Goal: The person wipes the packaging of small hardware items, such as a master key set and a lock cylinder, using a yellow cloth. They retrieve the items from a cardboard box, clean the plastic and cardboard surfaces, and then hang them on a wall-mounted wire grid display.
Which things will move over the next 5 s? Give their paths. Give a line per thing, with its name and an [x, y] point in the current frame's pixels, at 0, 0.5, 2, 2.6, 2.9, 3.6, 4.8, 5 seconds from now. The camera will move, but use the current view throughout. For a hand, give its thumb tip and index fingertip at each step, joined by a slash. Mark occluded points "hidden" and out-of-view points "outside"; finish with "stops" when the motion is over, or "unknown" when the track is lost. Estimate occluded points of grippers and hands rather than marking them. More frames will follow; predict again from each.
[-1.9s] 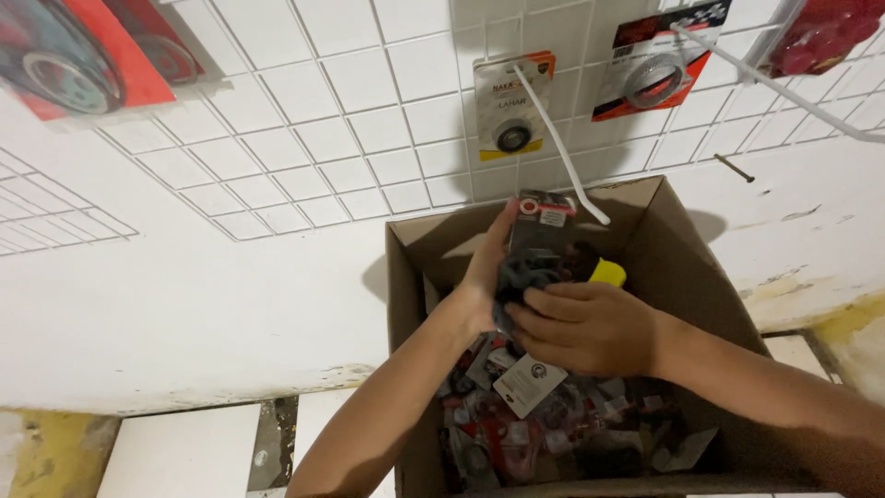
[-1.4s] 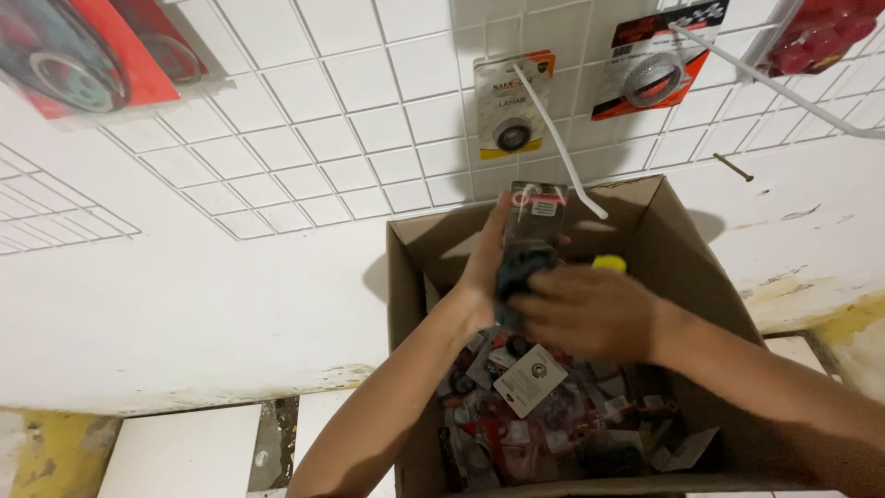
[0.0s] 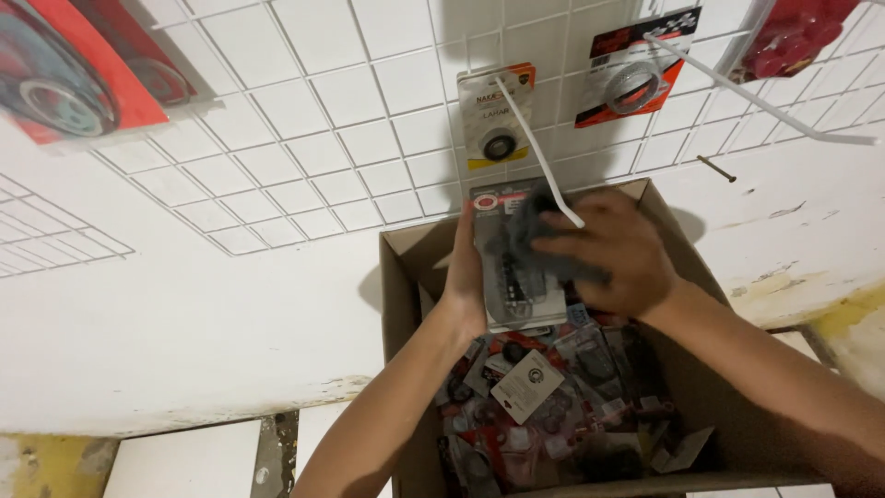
black and red blister pack with white back: [517, 256] [516, 250] [520, 255] [538, 277] [536, 276] [534, 278] [537, 285] [536, 290]
dark grey cloth: [548, 239] [551, 244] [516, 283] [564, 235] [573, 220] [542, 255] [559, 240] [562, 237]
left hand: [452, 207]/[519, 211] [459, 209]/[513, 206] [480, 203]/[540, 226] [505, 212]/[548, 234] [509, 200]/[565, 228] [501, 195]/[525, 225] [513, 207]/[537, 224] [525, 207]/[551, 232]
right hand: [573, 273]/[535, 247] [567, 265]/[540, 246] [543, 322]/[520, 295] [565, 259]/[552, 227] [576, 238]/[563, 211] [554, 280]/[531, 253] [565, 259]/[551, 226] [563, 259]/[544, 220]

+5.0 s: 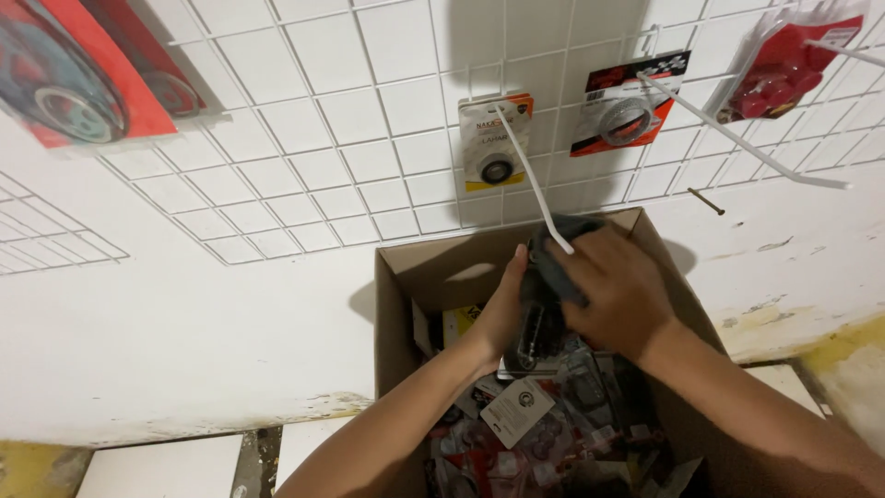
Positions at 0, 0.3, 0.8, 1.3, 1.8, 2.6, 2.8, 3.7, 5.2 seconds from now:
black and red blister pack with white back: [534, 310] [532, 303] [524, 304] [524, 287] [520, 280] [474, 259] [481, 264] [478, 266] [524, 303]
dark grey cloth: [560, 259] [571, 254] [534, 282] [498, 331] [502, 324] [537, 301] [537, 295] [512, 325] [530, 270]
left hand: [525, 229]/[550, 253] [505, 235]/[535, 258] [509, 240]/[553, 263] [512, 236]/[546, 270] [497, 226]/[546, 268] [409, 219]/[484, 210] [420, 225]/[498, 218] [415, 229]/[488, 218] [494, 230]/[545, 253]
right hand: [561, 280]/[544, 241] [568, 281]/[562, 250] [544, 327]/[517, 294] [512, 373]/[497, 360] [511, 352]/[498, 336] [545, 309]/[528, 287] [545, 294]/[529, 278] [517, 364]/[496, 337] [537, 296]/[522, 265]

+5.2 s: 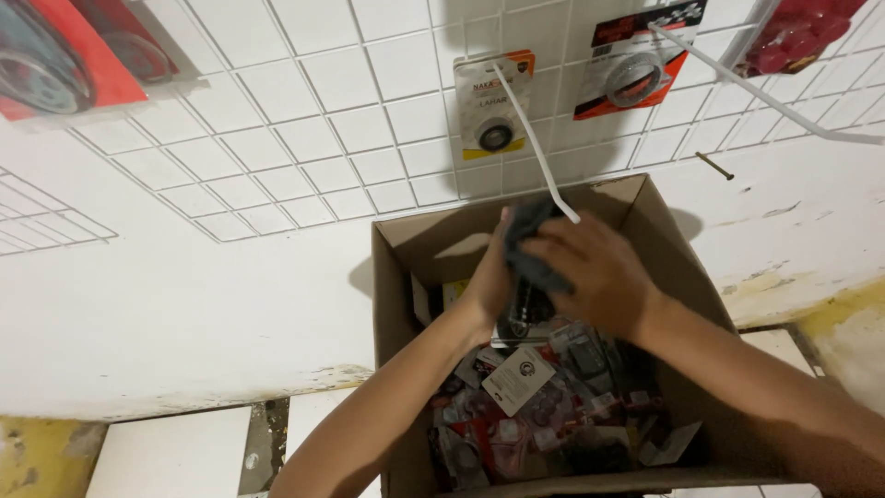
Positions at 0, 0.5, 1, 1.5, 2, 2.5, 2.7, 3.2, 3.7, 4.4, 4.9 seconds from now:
black and red blister pack with white back: [526, 279] [514, 247] [501, 237] [527, 252] [547, 266] [542, 272] [536, 279] [508, 250] [500, 243] [484, 238] [514, 253]
dark grey cloth: [532, 245] [574, 262] [510, 294] [511, 310] [510, 294] [527, 267] [574, 223] [578, 230] [555, 242] [541, 261] [561, 260]
left hand: [494, 203]/[547, 226] [489, 196]/[486, 210] [457, 197]/[518, 222] [506, 214]/[535, 233] [532, 241]/[545, 257] [531, 244]/[546, 271] [535, 248]/[554, 272] [499, 217]/[526, 235] [475, 226]/[503, 231] [457, 221]/[482, 230] [482, 229]/[516, 249]
right hand: [540, 271]/[524, 240] [520, 253]/[537, 211] [501, 338]/[491, 315] [501, 364]/[492, 336] [512, 359]/[492, 332] [516, 312]/[526, 301] [552, 260]/[549, 225] [547, 221]/[560, 210] [530, 257]/[539, 238] [527, 277]/[531, 256] [532, 259]/[547, 237]

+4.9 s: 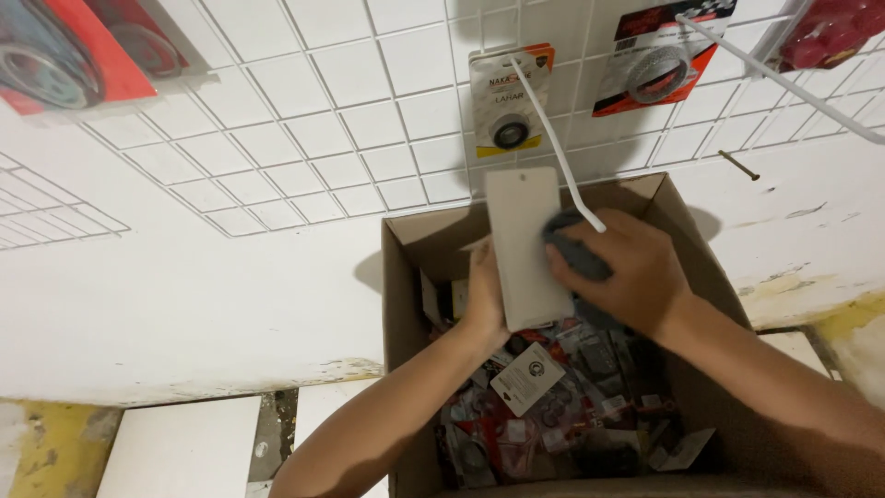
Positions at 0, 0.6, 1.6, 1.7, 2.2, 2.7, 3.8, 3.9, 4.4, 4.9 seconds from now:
black and red blister pack with white back: [528, 249] [537, 257] [554, 265] [543, 269] [551, 280] [525, 238] [531, 281] [521, 291] [526, 264] [529, 266]
dark grey cloth: [578, 257] [524, 313] [529, 295] [567, 250] [590, 244] [536, 308] [550, 252] [564, 263] [563, 242] [522, 245]
left hand: [497, 224]/[531, 245] [515, 222]/[541, 245] [542, 240]/[552, 256] [540, 241]/[552, 254] [559, 244]/[584, 267] [516, 227]/[545, 234] [524, 239]/[547, 253] [526, 239]/[545, 262] [500, 235]/[501, 213] [481, 226]/[537, 215]
right hand: [548, 256]/[564, 233] [505, 361]/[502, 331] [507, 332]/[510, 317] [541, 285]/[567, 245] [562, 229]/[574, 223] [519, 331]/[525, 317] [525, 298]/[524, 280] [543, 288]/[539, 256] [550, 252]/[550, 210] [535, 288]/[501, 266]

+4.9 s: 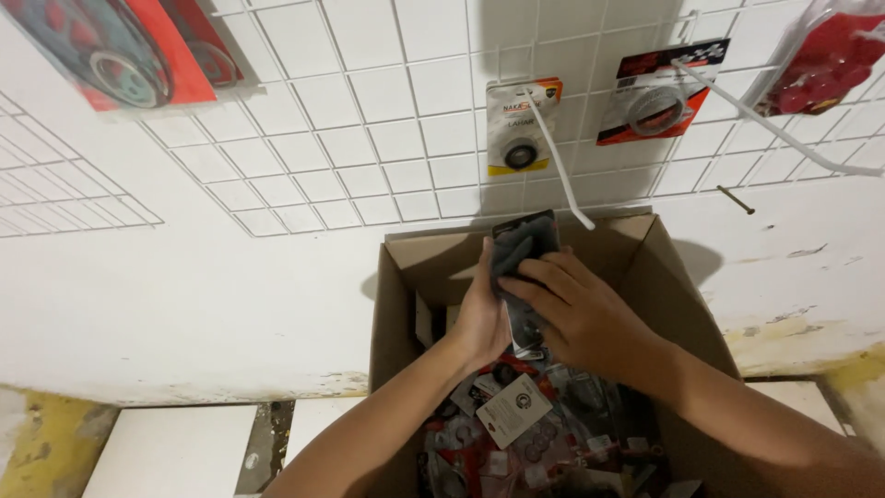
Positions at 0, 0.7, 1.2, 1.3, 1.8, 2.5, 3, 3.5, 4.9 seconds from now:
black and red blister pack with white back: [528, 281] [536, 293] [528, 300] [530, 302] [534, 307] [510, 266] [538, 296] [538, 307] [538, 304]
dark grey cloth: [523, 260] [566, 239] [533, 256] [540, 250] [533, 265] [530, 320] [570, 259] [550, 280] [555, 278]
left hand: [487, 240]/[539, 234] [506, 234]/[548, 238] [511, 242]/[553, 268] [510, 244]/[558, 270] [505, 232]/[542, 261] [457, 232]/[520, 237] [488, 234]/[541, 246] [517, 238]/[568, 269] [513, 245]/[560, 264]
right hand: [533, 302]/[502, 278] [571, 281]/[549, 236] [540, 299]/[518, 283] [544, 290]/[521, 280] [534, 318]/[517, 303] [544, 385]/[504, 359] [585, 280]/[557, 264] [562, 304]/[535, 265] [569, 321]/[542, 292]

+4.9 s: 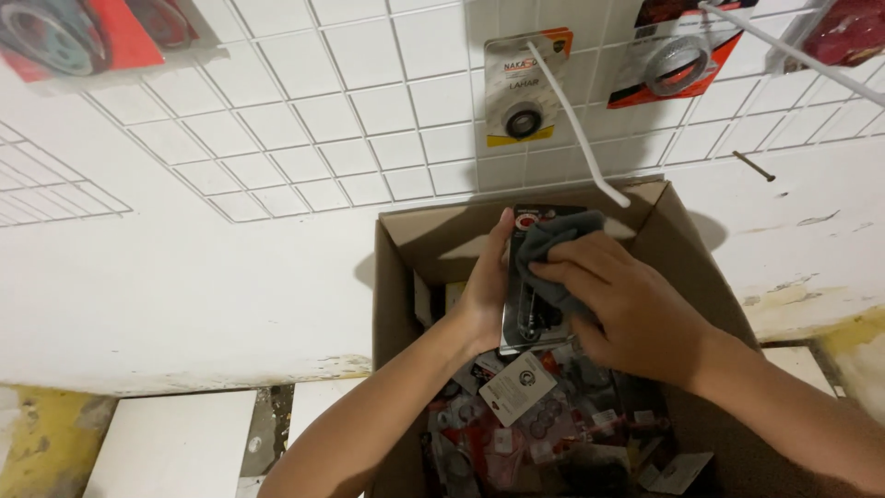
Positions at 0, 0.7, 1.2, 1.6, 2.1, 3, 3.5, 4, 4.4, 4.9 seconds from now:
dark grey cloth: [553, 255] [552, 269] [560, 260] [556, 254] [552, 252] [578, 219] [552, 251] [570, 220] [568, 239] [569, 244]
left hand: [507, 220]/[557, 239] [496, 212]/[548, 245] [508, 211]/[553, 245] [502, 211]/[561, 240] [518, 216]/[569, 242] [526, 212]/[577, 237] [520, 216]/[565, 238] [529, 208]/[572, 243] [511, 213]/[563, 234] [496, 197]/[558, 214]
right hand: [569, 299]/[539, 270] [543, 326]/[534, 289] [556, 309]/[546, 272] [545, 302]/[543, 264] [546, 289]/[544, 247] [569, 254]/[563, 216] [543, 293]/[531, 260] [563, 259]/[550, 221] [567, 272]/[557, 236] [563, 283]/[557, 245]

